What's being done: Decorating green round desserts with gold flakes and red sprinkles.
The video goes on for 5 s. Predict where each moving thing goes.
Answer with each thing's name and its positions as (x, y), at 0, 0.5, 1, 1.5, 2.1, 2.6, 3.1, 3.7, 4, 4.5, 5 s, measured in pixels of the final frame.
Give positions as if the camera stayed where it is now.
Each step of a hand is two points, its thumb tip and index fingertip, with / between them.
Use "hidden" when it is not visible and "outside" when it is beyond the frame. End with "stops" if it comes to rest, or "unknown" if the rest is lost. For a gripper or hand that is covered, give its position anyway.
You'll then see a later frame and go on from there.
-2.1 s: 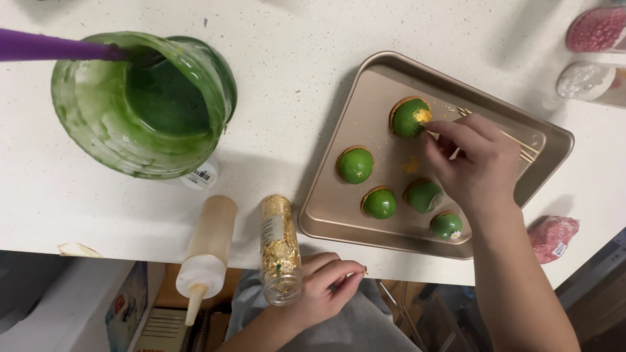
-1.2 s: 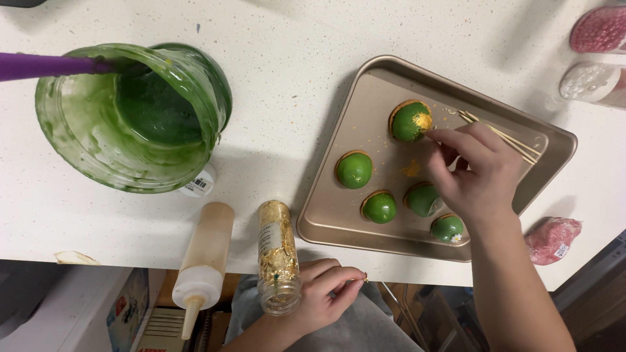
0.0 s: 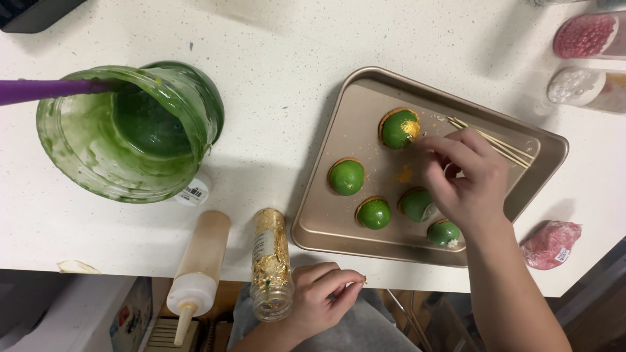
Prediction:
gold leaf flake: (365, 283) (364, 283) (365, 282) (364, 284) (364, 283) (369, 248) (400, 253) (398, 253) (401, 254) (395, 242) (382, 251)
left hand: (359, 284)/(359, 279) (360, 283)/(359, 279) (361, 288)/(360, 281) (360, 290)/(358, 282) (361, 287)/(360, 283) (366, 261)/(369, 255) (391, 266)/(400, 250) (392, 267)/(397, 253) (390, 265)/(398, 257) (388, 252)/(392, 245) (379, 257)/(382, 250)
right hand: (432, 157)/(421, 143) (430, 157)/(420, 142) (420, 145)/(423, 141) (420, 148)/(433, 147) (415, 163)/(411, 145) (416, 238)/(413, 231) (416, 260)/(419, 251) (411, 254)/(414, 251) (409, 255)/(408, 245) (412, 243)/(414, 241) (409, 159)/(411, 162)

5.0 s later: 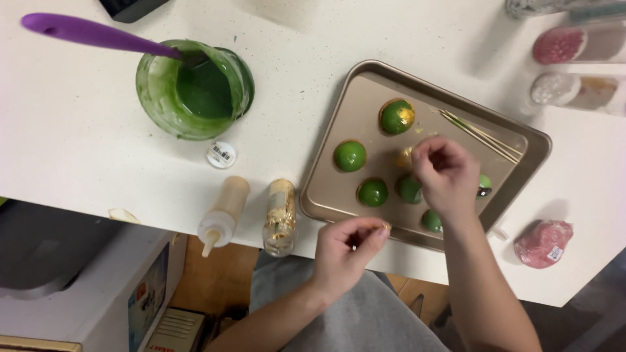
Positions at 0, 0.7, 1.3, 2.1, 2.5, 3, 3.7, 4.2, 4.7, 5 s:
gold leaf flake: (386, 228) (384, 237) (384, 239) (378, 238) (379, 238) (378, 237) (376, 237) (375, 187) (395, 185) (394, 180)
left hand: (382, 232)/(386, 228) (382, 242)/(384, 238) (381, 246)/(382, 242) (376, 243)/(378, 241) (375, 243)/(377, 242) (375, 244)/(376, 242) (374, 243)/(375, 241) (372, 194)/(377, 190) (389, 195)/(397, 185) (394, 202)/(394, 177)
right hand: (416, 151)/(419, 154) (410, 129)/(418, 128) (408, 145)/(400, 122) (403, 158)/(395, 133) (401, 155)/(395, 126) (403, 154)/(400, 124) (401, 157)/(397, 133) (400, 195)/(394, 190) (403, 192)/(404, 186) (402, 181)/(408, 174)

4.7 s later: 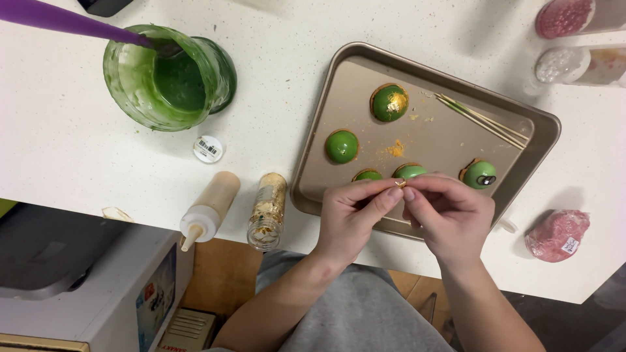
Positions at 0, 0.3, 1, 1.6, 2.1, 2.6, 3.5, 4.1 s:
gold leaf flake: (400, 184) (399, 178) (397, 168) (395, 160) (396, 158) (398, 163) (396, 156) (398, 155)
left hand: (394, 194)/(401, 184) (399, 201)/(398, 175) (395, 189)/(394, 151) (366, 160)/(395, 160) (364, 141)/(398, 158) (373, 140)/(400, 164) (362, 149)/(394, 156) (357, 154)/(401, 154)
right hand: (409, 191)/(410, 184) (407, 179)/(413, 171) (398, 158)/(402, 154) (413, 154)/(405, 146) (417, 160)/(411, 151) (413, 170)/(414, 166) (410, 157)/(412, 148) (402, 163)/(407, 155)

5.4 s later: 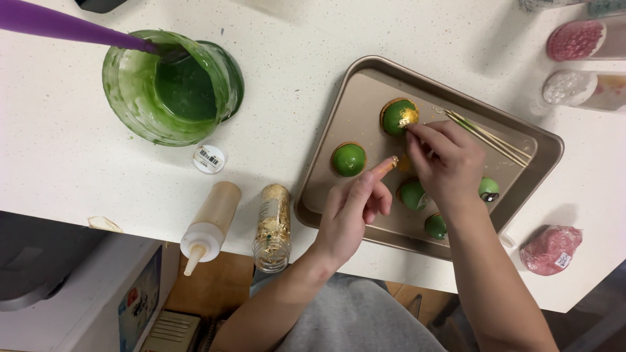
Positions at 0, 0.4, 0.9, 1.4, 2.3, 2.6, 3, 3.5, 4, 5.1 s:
gold leaf flake: (394, 160) (389, 155) (390, 157) (391, 158) (390, 159) (386, 158) (385, 172) (410, 234) outside (393, 301)
left hand: (367, 174)/(396, 162) (360, 168)/(390, 156) (360, 170)/(390, 157) (362, 170)/(392, 160) (362, 171)/(391, 160) (357, 170)/(385, 158) (351, 176)/(382, 171) (365, 231)/(410, 233) outside/(467, 308) outside/(384, 298)
right hand: (411, 134)/(411, 126) (409, 136)/(408, 124) (411, 137)/(411, 126) (402, 125)/(422, 121) (417, 116)/(434, 115) (397, 120)/(428, 116) (460, 173)/(455, 173) (445, 242)/(438, 229) (473, 339)/(489, 339) (400, 273)/(404, 270)

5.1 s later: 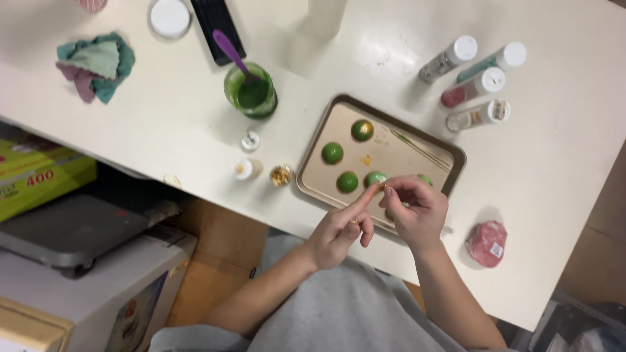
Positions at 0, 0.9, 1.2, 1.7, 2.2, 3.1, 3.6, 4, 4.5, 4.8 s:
gold leaf flake: (380, 185) hidden hidden hidden hidden hidden (357, 170) (363, 179) (367, 184) (368, 181)
left hand: (355, 232)/(375, 180) (349, 191)/(364, 184) (349, 189)/(364, 184) (350, 190)/(365, 184) (350, 191)/(365, 184) (352, 190)/(367, 184) (315, 161)/(357, 170) (317, 168)/(362, 179) (323, 175)/(363, 183) (325, 177)/(364, 179)
right hand: (387, 189)/(389, 185) (375, 147)/(378, 146) (377, 146)/(381, 145) (376, 149)/(375, 140) (375, 155)/(372, 142) (353, 159)/(354, 150) (372, 177)/(369, 172) (378, 188)/(375, 180) (376, 191)/(377, 188) (376, 189)/(378, 186)

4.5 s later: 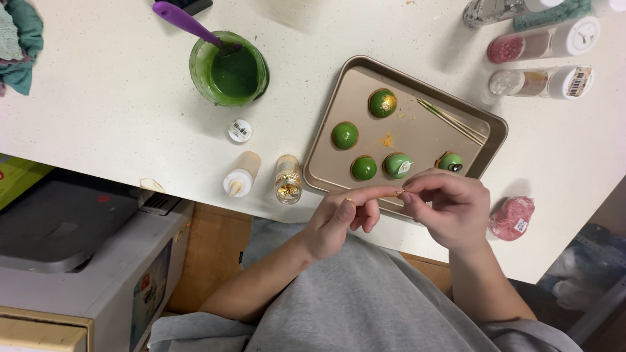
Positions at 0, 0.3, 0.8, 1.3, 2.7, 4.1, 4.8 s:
translucent squeeze bottle with nozzle: (242, 174) (242, 174) (242, 174) (242, 174) (242, 174) (242, 174) (170, 162)
left hand: (346, 201)/(394, 192) (350, 206)/(396, 187) (391, 245)/(398, 176) (397, 253)/(399, 178) (364, 225)/(399, 182) (286, 212)/(289, 203) (203, 161)/(147, 125)
right hand: (407, 196)/(410, 192) (409, 196)/(412, 192) (404, 188)/(409, 180) (409, 188)/(409, 186) (404, 186)/(409, 184) (357, 226)/(350, 224) (257, 155)/(242, 142)

